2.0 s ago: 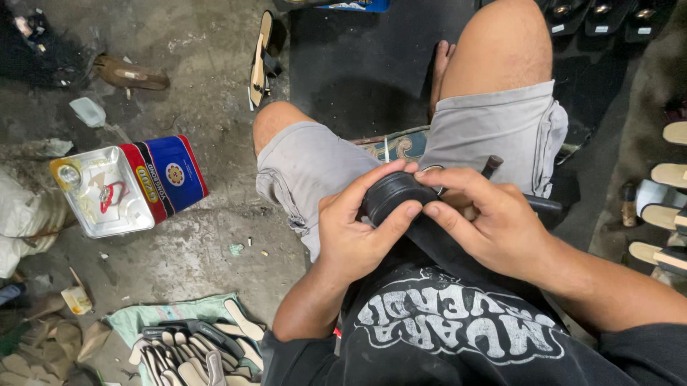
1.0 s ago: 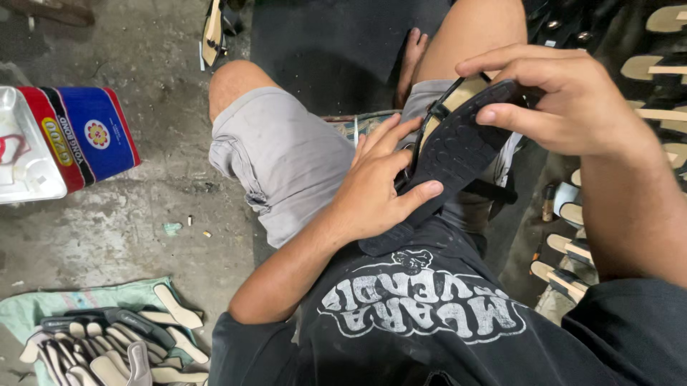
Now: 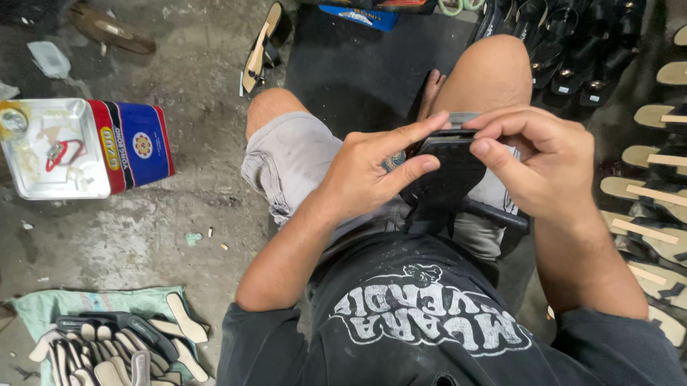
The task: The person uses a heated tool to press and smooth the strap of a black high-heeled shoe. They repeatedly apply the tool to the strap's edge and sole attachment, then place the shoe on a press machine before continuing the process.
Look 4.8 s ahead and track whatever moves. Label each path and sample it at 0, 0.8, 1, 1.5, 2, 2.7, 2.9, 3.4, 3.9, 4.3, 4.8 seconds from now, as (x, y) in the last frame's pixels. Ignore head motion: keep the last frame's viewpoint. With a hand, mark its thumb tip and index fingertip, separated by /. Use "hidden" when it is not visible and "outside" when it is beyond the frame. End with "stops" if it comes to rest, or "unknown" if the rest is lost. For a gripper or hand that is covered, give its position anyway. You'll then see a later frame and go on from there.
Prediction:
black heeled sandal with gold ornament: (442, 177) (411, 173) (411, 174) (423, 145) (422, 143) (432, 150) (434, 151) (441, 150) (570, 190) (529, 169) (434, 153)
left hand: (434, 167)/(437, 120) (403, 125)/(402, 120) (395, 135)/(399, 131) (355, 130)/(358, 115) (459, 160)/(466, 139) (471, 164)/(466, 154) (469, 166)/(463, 156) (464, 161)/(458, 151) (537, 197)/(543, 169) (467, 226)/(472, 198) (427, 175)/(420, 133)
right hand: (479, 141)/(484, 135) (452, 168)/(452, 158) (440, 177)/(441, 170) (488, 167)/(506, 146) (491, 159)/(500, 137) (481, 166)/(492, 145) (486, 174)/(492, 149) (503, 171)/(495, 148) (653, 253)/(643, 201) (490, 257)/(498, 214) (448, 164)/(452, 139)

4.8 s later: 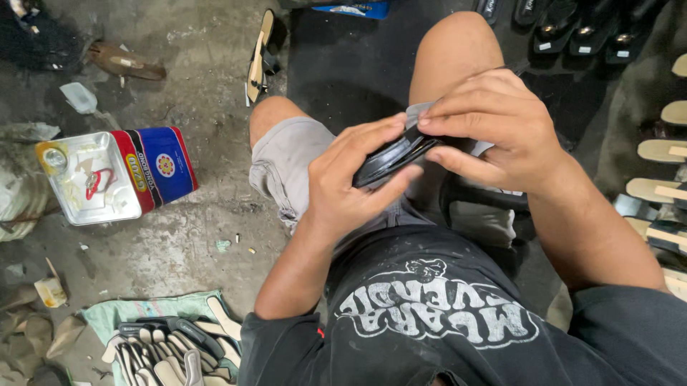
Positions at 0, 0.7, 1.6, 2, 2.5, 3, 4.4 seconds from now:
black heeled sandal with gold ornament: (413, 145) (442, 118) (447, 142) (453, 126) (392, 151) (395, 164) (409, 194)
black-handled hammer: (481, 196) (481, 196) (481, 196) (481, 196) hidden hidden (494, 247)
left hand: (410, 168)/(392, 128) (406, 171)/(407, 144) (410, 150)/(438, 111) (404, 153)/(411, 110) (352, 133)/(360, 116) (364, 136)/(370, 118) (419, 251)/(363, 130)
right hand: (431, 153)/(429, 128) (430, 168)/(434, 155) (477, 137)/(485, 108) (510, 153)/(516, 93) (433, 170)/(430, 150) (438, 172)/(438, 166) (455, 254)/(449, 241)

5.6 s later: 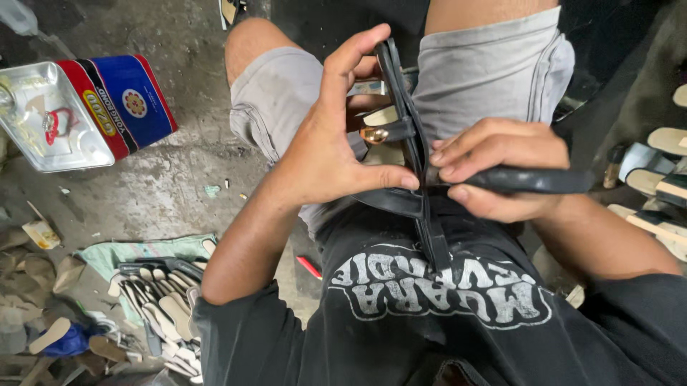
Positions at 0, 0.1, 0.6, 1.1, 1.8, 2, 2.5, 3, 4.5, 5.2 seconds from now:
black heeled sandal with gold ornament: (408, 155) (403, 162) (395, 170) (398, 171) (417, 117) (415, 124) (420, 136) (406, 137) (397, 184) (379, 156)
black-handled hammer: (505, 179) (499, 189) (507, 181) (529, 148) (539, 123) (539, 129) (546, 147) (543, 168) (495, 209) (474, 236)
left hand: (404, 191)/(365, 45) (409, 187)/(363, 42) (403, 177)/(372, 53) (407, 175)/(384, 67) (420, 155)/(417, 81) (421, 143)/(416, 90) (422, 162)/(419, 134) (416, 185)/(426, 62) (420, 240)/(436, 167) (368, 140)/(297, 64)
right hand: (448, 193)/(448, 175) (445, 190)/(446, 175) (447, 185)/(447, 170) (455, 179)/(446, 161) (470, 150)/(462, 135) (471, 148)/(467, 130) (471, 164)/(469, 148) (472, 182)/(469, 165) (451, 231)/(439, 219) (421, 213)/(435, 191)

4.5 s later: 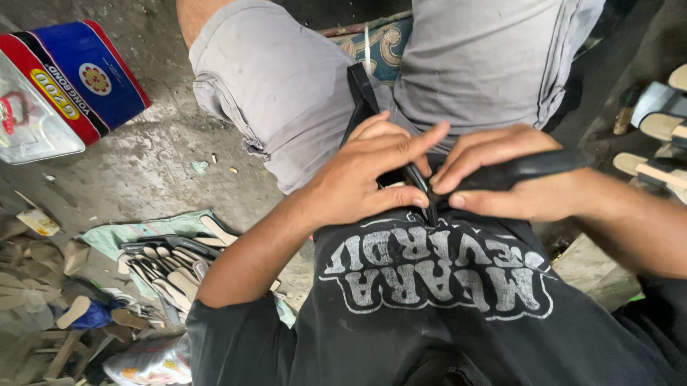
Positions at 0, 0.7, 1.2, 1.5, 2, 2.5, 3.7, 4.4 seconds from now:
black heeled sandal with gold ornament: (395, 150) (364, 125) (388, 121) (405, 118) (428, 122) (429, 143) (554, 44) outside
black-handled hammer: (510, 172) (486, 203) (510, 172) (524, 174) (531, 124) (556, 162) hidden (496, 128)
left hand: (424, 213)/(440, 127) (357, 100)/(267, 14) (406, 191)/(367, 33) (422, 203)/(401, 47) (420, 189)/(391, 39) (420, 195)/(437, 123) (357, 91)/outside outside
right hand: (460, 200)/(445, 187) (424, 183)/(439, 156) (455, 192)/(454, 175) (461, 195)/(456, 182) (454, 156)/(450, 135) (479, 193)/(472, 172) (457, 157)/(500, 123) outside

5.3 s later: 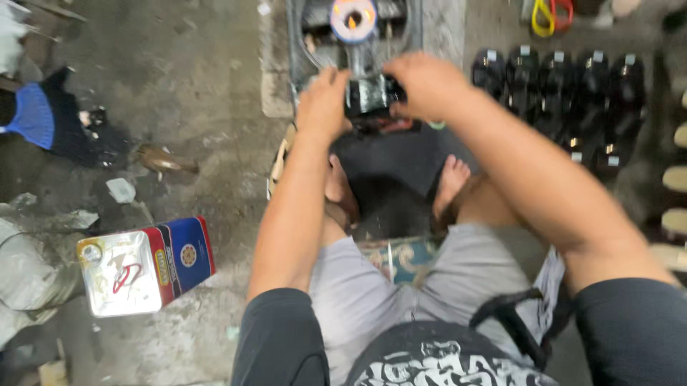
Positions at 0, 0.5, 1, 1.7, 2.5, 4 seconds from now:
black heeled sandal with gold ornament: (492, 118) (438, 106) (438, 106) (438, 106) hidden hidden
black rubber heeled outsole: (370, 96) (364, 95) (375, 32) (354, 53) (483, 247) (506, 239)
black strapped sandal upper with tan underside: (281, 159) (281, 159) (281, 159) (281, 159) (263, 171) (401, 30)
left hand: (344, 126)/(347, 73) (333, 93)/(331, 85) (346, 82)/(322, 43) (340, 97)/(332, 86) (282, 190)/(274, 184) (409, 198)/(387, 152)
right hand: (395, 112)/(385, 68) (389, 107)/(382, 68) (403, 68)/(424, 26) (410, 80)/(419, 12) (505, 262)/(508, 231) (384, 22)/(391, 16)

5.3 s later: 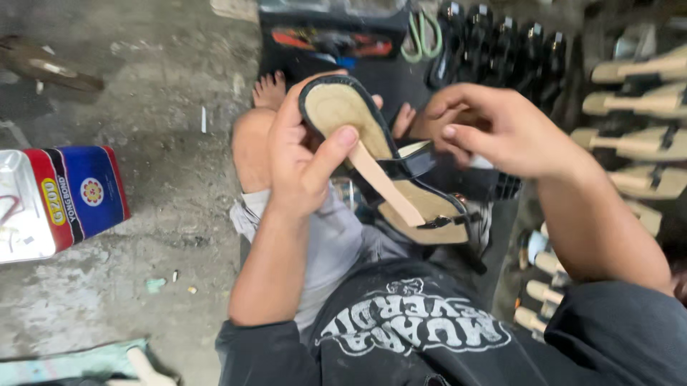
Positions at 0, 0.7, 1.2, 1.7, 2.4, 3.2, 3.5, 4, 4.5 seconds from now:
black rubber heeled outsole: (478, 184) (568, 224) (431, 253) (422, 248) (397, 251) (438, 224) (431, 221) (421, 208) (411, 219)
black strapped sandal upper with tan underside: (386, 166) (404, 224) (394, 226) (393, 229) (379, 227) (426, 194) (421, 189) (403, 195) (410, 193)
left hand: (348, 131)/(329, 84) (392, 209)/(379, 162) (366, 247)/(390, 198) (379, 248)/(395, 197) (396, 230)/(392, 194) (437, 255)/(412, 214) (435, 235)/(425, 217) (427, 221)/(416, 189) (409, 208)/(413, 178)
right hand: (448, 139)/(441, 122) (575, 237)/(571, 219) (440, 247)/(435, 215) (434, 243)/(433, 211) (417, 248)/(412, 211) (468, 190)/(488, 180) (468, 187)/(483, 173) (455, 190)/(465, 184) (439, 205)/(450, 190)

